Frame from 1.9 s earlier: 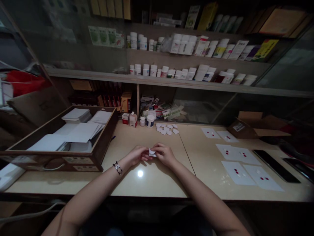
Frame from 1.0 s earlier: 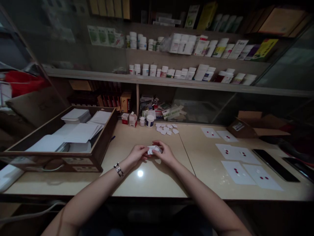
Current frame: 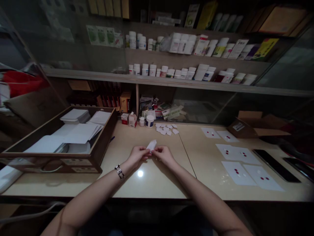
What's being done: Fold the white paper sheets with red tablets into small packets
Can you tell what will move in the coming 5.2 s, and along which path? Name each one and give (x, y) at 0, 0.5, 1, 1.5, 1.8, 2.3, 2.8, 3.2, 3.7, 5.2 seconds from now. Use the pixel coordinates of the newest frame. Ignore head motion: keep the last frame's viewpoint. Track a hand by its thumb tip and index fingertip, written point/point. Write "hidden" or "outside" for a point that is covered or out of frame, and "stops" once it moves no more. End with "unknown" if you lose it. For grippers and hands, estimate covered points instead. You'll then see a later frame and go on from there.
folded white paper packet: (152, 146) (151, 145) (152, 146) (152, 149) (152, 150) (149, 146) (148, 146) (150, 146) (151, 146) (151, 154)
left hand: (151, 150)/(150, 151) (151, 149)/(149, 150) (153, 151)/(151, 152) (153, 151)/(149, 152) (154, 152)/(151, 153) (151, 148)/(150, 149) (151, 148)/(151, 149) (150, 147)/(149, 144) (148, 150)/(150, 144) (149, 157)/(151, 159)
right hand: (151, 151)/(153, 154) (151, 150)/(154, 151) (151, 152)/(154, 154) (153, 154)/(154, 154) (152, 155)/(154, 155) (153, 149)/(150, 146) (153, 150)/(150, 146) (153, 150)/(155, 152) (151, 152)/(154, 153) (149, 160)/(149, 159)

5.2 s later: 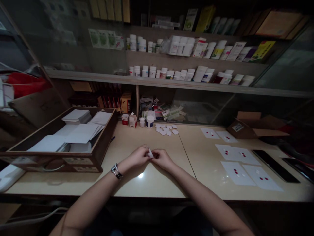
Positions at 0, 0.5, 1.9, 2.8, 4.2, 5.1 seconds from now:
folded white paper packet: (151, 154) (155, 159) (152, 146) (152, 148) (153, 155) (154, 155)
left hand: (150, 157)/(151, 159) (153, 162)/(157, 162) (154, 151)/(151, 150) (154, 153)/(153, 151) stops
right hand: (149, 160)/(149, 159) (158, 167)/(149, 151) (152, 151)/(154, 153) (154, 148)/(155, 155) (154, 151)/(154, 150) (155, 155)/(153, 155)

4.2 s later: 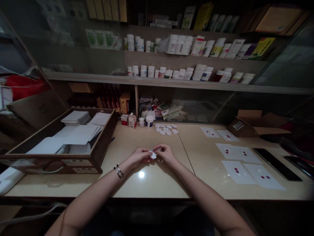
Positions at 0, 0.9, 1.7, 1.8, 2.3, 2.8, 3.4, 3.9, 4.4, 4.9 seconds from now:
folded white paper packet: (153, 155) (154, 155) (154, 153) (154, 153) (155, 158) stops
left hand: (155, 153)/(153, 155) (153, 152)/(152, 153) (153, 153)/(149, 153) (153, 153)/(149, 154) (151, 162)/(153, 163) (154, 164)/(153, 166) (156, 163)/(155, 164) (153, 163)/(154, 165) (154, 164)/(157, 162) (153, 165)/(156, 165)
right hand: (154, 151)/(154, 150) (155, 155)/(153, 155) (152, 151)/(154, 153) (152, 151)/(154, 154) (153, 156)/(155, 157) (157, 155)/(156, 152) (158, 154)/(156, 148) (158, 155)/(156, 146) (159, 165)/(153, 156) (162, 158)/(157, 154)

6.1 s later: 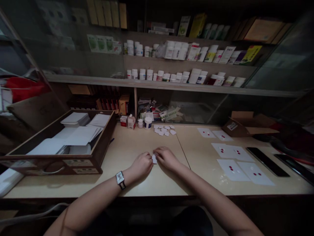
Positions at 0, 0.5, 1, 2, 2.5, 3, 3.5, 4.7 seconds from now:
folded white paper packet: (154, 159) (154, 159) (153, 159) (152, 156) (150, 154) (150, 155) (151, 155) (152, 151)
left hand: (154, 164)/(152, 166) (154, 163)/(153, 165) (154, 155)/(153, 157) (153, 151)/(151, 156) (154, 155)/(153, 156) (154, 157)/(152, 157) (154, 156)/(152, 156) (154, 152)/(150, 149)
right hand: (157, 157)/(153, 155) (156, 158)/(153, 154) (153, 155)/(154, 154) (154, 154)/(151, 154) (153, 156)/(150, 153) (151, 153)/(152, 154) stops

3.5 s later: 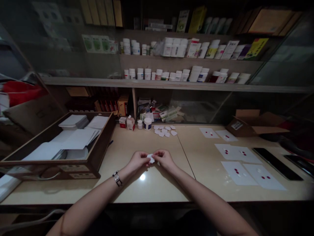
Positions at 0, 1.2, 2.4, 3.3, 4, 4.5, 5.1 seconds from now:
left hand: (153, 159)/(151, 159) (153, 155)/(150, 151) (149, 155)/(151, 151) (151, 156)/(151, 155) (149, 155)/(149, 157) (150, 156)/(152, 158) (149, 158)/(150, 160)

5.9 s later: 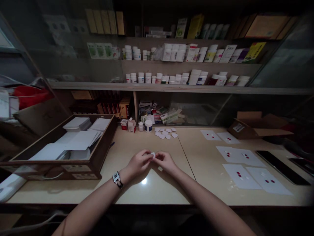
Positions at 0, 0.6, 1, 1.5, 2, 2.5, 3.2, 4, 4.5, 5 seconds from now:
left hand: (151, 159)/(156, 157) (152, 161)/(154, 161) (150, 158)/(153, 158) (151, 159)/(153, 161) (152, 159)/(151, 155) (153, 159)/(151, 153) (153, 158)/(148, 155) (151, 156)/(148, 158) (152, 162)/(152, 162) (149, 160)/(150, 162)

